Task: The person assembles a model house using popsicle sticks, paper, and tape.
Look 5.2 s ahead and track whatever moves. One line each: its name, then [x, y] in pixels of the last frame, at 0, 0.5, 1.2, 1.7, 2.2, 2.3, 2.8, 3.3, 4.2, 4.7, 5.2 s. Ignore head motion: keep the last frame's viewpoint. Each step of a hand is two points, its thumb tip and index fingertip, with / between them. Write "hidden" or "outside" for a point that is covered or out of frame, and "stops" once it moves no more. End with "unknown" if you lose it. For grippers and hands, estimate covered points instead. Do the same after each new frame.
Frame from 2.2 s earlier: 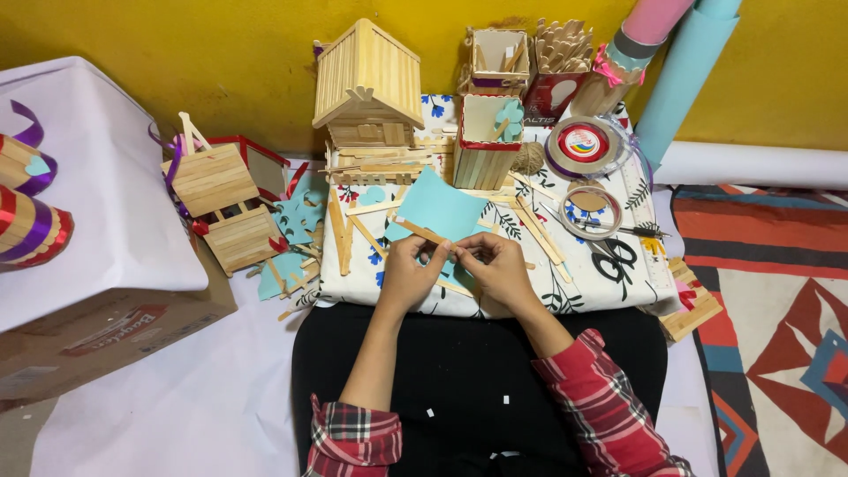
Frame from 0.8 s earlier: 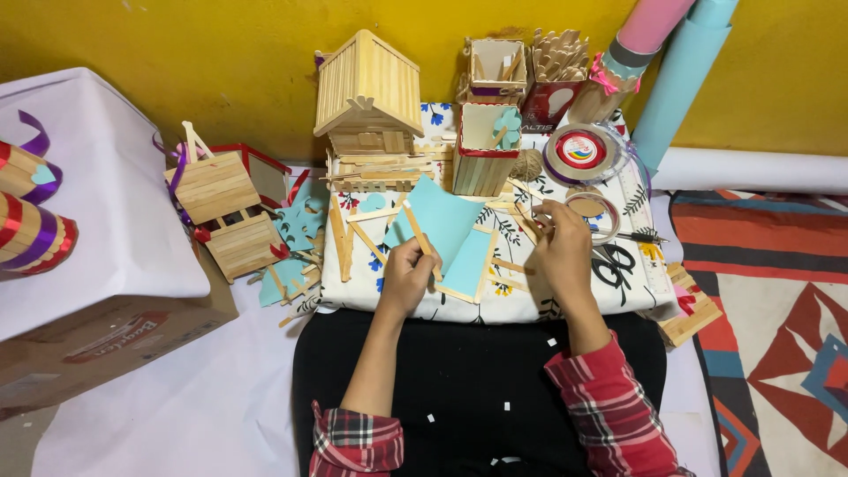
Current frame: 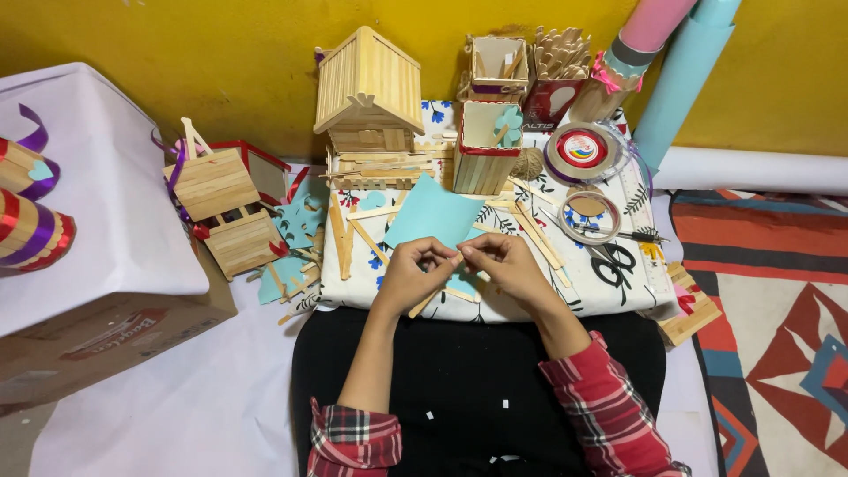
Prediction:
tan popsicle stick: [432, 290] [424, 245] [423, 250] [425, 250] [425, 248] [424, 250] [425, 250] [418, 247] [439, 263] [483, 229] [470, 237]
light blue paper sheet: [436, 216] [436, 216] [436, 216] [436, 216] [436, 216] [436, 216] [436, 216] [436, 216] [436, 216] [430, 216] [459, 240]
left hand: [455, 266]/[456, 258] [450, 248]/[450, 252] [450, 247]/[452, 257] [449, 248]/[451, 258] [450, 246]/[451, 257] [450, 246]/[451, 258] [450, 247]/[450, 257] [444, 243]/[443, 256] [468, 275]/[466, 270] [462, 257]/[450, 239] [416, 238]/[410, 225]
right hand: [467, 252]/[463, 248] [461, 246]/[463, 235] [459, 250]/[461, 240] [464, 250]/[464, 238] [460, 247]/[461, 238] [459, 248]/[461, 239] [464, 251]/[461, 237] [462, 246]/[470, 242] [478, 267]/[471, 274] [512, 232]/[513, 211] [509, 229]/[509, 214]

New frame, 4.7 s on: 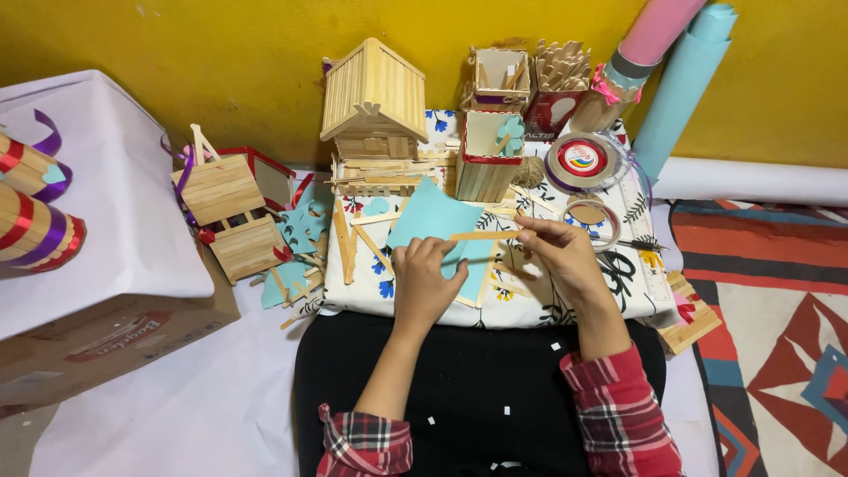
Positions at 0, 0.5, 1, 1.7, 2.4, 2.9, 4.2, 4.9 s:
tan popsicle stick: [486, 236] [473, 244] [482, 237] [481, 230] [460, 266] [454, 270] [509, 269] [595, 232]
light blue paper sheet: [436, 223] [464, 246] [485, 264] [486, 264] [487, 261] [490, 261] [488, 246] [489, 259]
left hand: [465, 263]/[454, 246] [420, 244]/[414, 231] [435, 243]/[441, 236] [448, 254]/[448, 252] [450, 248]/[457, 252] [443, 248]/[456, 251] [432, 249]/[442, 238] [452, 257]/[451, 251]
right hand: [516, 239]/[517, 219] [513, 236]/[513, 222] [518, 227]/[523, 212] [522, 221]/[526, 211] [464, 236]/[465, 214] [452, 248]/[458, 225] [519, 239]/[532, 203] [628, 218]/[624, 206]

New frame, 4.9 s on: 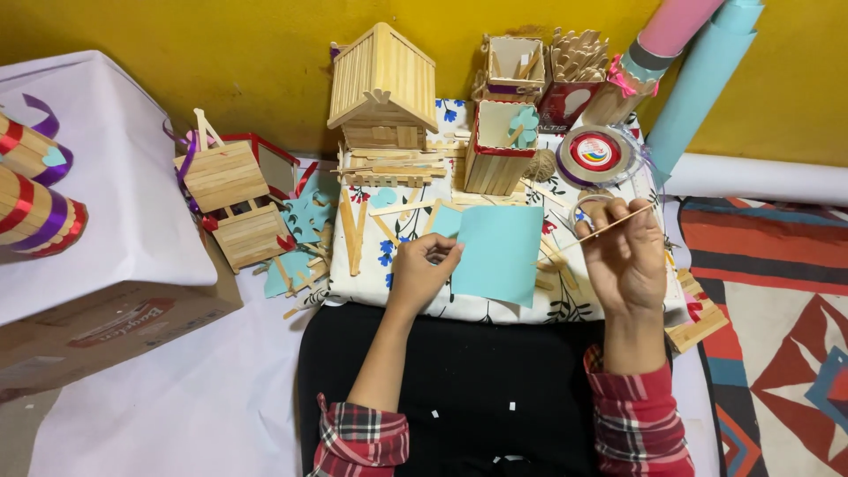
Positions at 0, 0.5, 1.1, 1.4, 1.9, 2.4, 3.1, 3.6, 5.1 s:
tan popsicle stick: [606, 228] [471, 249] [464, 252] [465, 252] [465, 253] [465, 252] [484, 253] [548, 224] [468, 243]
light blue paper sheet: [497, 253] [500, 250] [500, 250] [500, 248] [502, 249] [501, 249] [496, 252] [483, 234] [502, 238]
left hand: [458, 250]/[457, 244] [460, 249]/[458, 238] [457, 249]/[462, 235] [457, 251]/[461, 234] [456, 253]/[463, 236] [456, 254]/[463, 234] [464, 252]/[458, 227] [441, 246]/[439, 227] [455, 260]/[461, 221]
right hand: [639, 214]/[636, 201] [480, 235]/[486, 201] [468, 239]/[475, 218] [469, 239]/[478, 220] [468, 238]/[477, 221] [468, 239]/[476, 220] [483, 238]/[477, 221] [514, 242]/[523, 208] [469, 238]/[475, 231]

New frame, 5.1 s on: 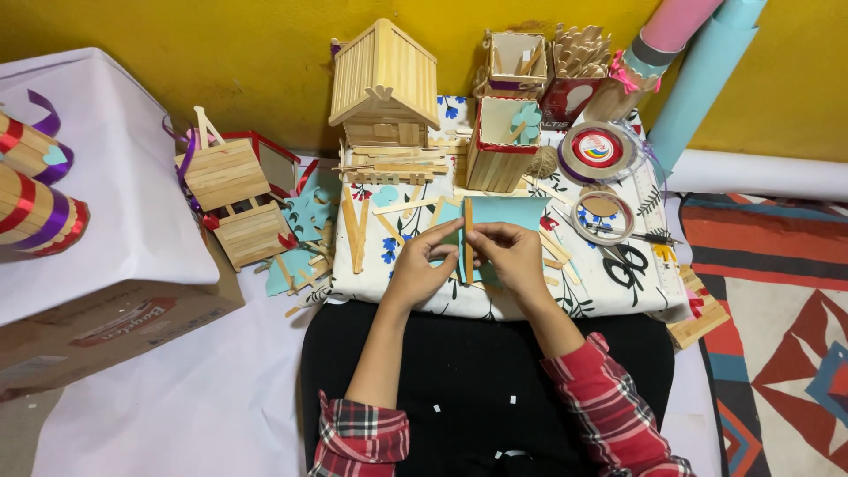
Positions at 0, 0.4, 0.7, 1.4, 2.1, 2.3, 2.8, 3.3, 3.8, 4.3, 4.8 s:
left hand: [455, 258]/[461, 219] [456, 261]/[455, 207] [457, 251]/[454, 212] [458, 250]/[452, 217] [458, 250]/[450, 217] [457, 250]/[451, 217] [461, 250]/[452, 212] [450, 235]/[450, 222] stops
right hand: [469, 236]/[475, 229] [465, 235]/[471, 228] [464, 234]/[469, 228] [460, 235]/[466, 227] [462, 235]/[465, 226] [463, 239]/[468, 227] [464, 235]/[468, 226] [457, 243]/[459, 232] stops

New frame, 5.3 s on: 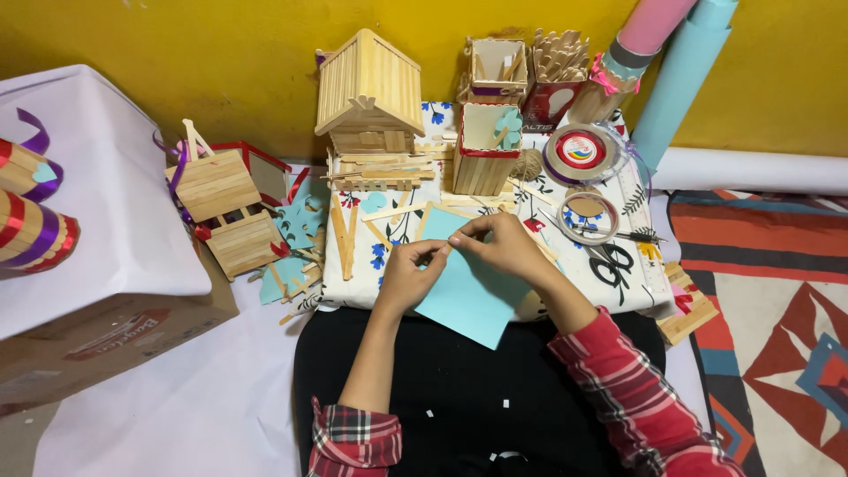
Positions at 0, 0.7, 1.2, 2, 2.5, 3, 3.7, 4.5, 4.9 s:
tan popsicle stick: [447, 248] [452, 243] [463, 234] [474, 239] [475, 235] [468, 236] [464, 247] [441, 279] [440, 280]
light blue paper sheet: [474, 291] [476, 280] [478, 277] [496, 278] [498, 274] [499, 265] [498, 264] [479, 255] [477, 257]
bunch of popsicle sticks: hidden hidden hidden hidden hidden hidden hidden [525, 232] [541, 218]
left hand: [446, 254]/[453, 246] [450, 247]/[445, 261] [441, 240]/[437, 252] [453, 250]/[448, 241] [453, 253]/[454, 245] [450, 252]/[452, 248] [450, 251]/[442, 239] [430, 246]/[421, 270] [433, 242]/[429, 264]
right hand: [458, 243]/[458, 239] [491, 229]/[490, 224] [505, 225]/[498, 220] [510, 223]/[499, 212] [505, 218]/[500, 205] [497, 209]/[493, 213] [486, 206]/[487, 217] [543, 252]/[548, 244] [558, 238]/[562, 228]

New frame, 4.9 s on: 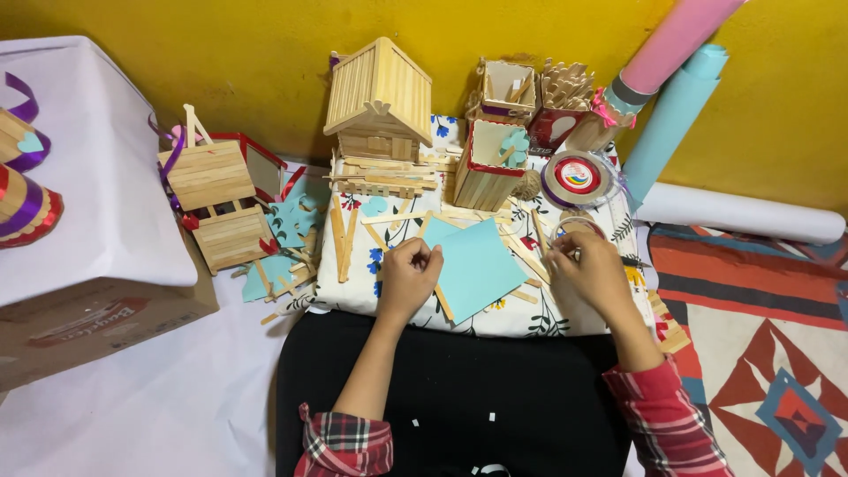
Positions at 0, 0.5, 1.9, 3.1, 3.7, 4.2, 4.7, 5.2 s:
light blue paper sheet: [477, 270] [476, 269] [470, 274] [495, 295] [477, 262] stops
bunch of popsicle sticks: [541, 238] [531, 241] [457, 259] [535, 255] [526, 241] [534, 240] stops
pale popsicle stick: hidden hidden hidden hidden hidden [466, 251] [466, 272] [466, 272]
small white tape roll: [578, 235] [578, 235] [578, 235] [578, 235] [578, 235] [578, 235] [584, 237] [524, 258]
left hand: [435, 251]/[429, 273] [439, 250]/[433, 271] [441, 244]/[439, 244] [447, 253]/[445, 254] [418, 246]/[424, 237] [430, 250]/[435, 237] [427, 250]/[435, 243] [456, 262]/[455, 243]
right hand: [553, 260]/[556, 250] [543, 258]/[549, 258] [471, 275]/[471, 270] [536, 310]/[539, 301] [519, 264]/[531, 246] [466, 261]/[461, 253] [549, 264]/[549, 250] [548, 263]/[536, 249]

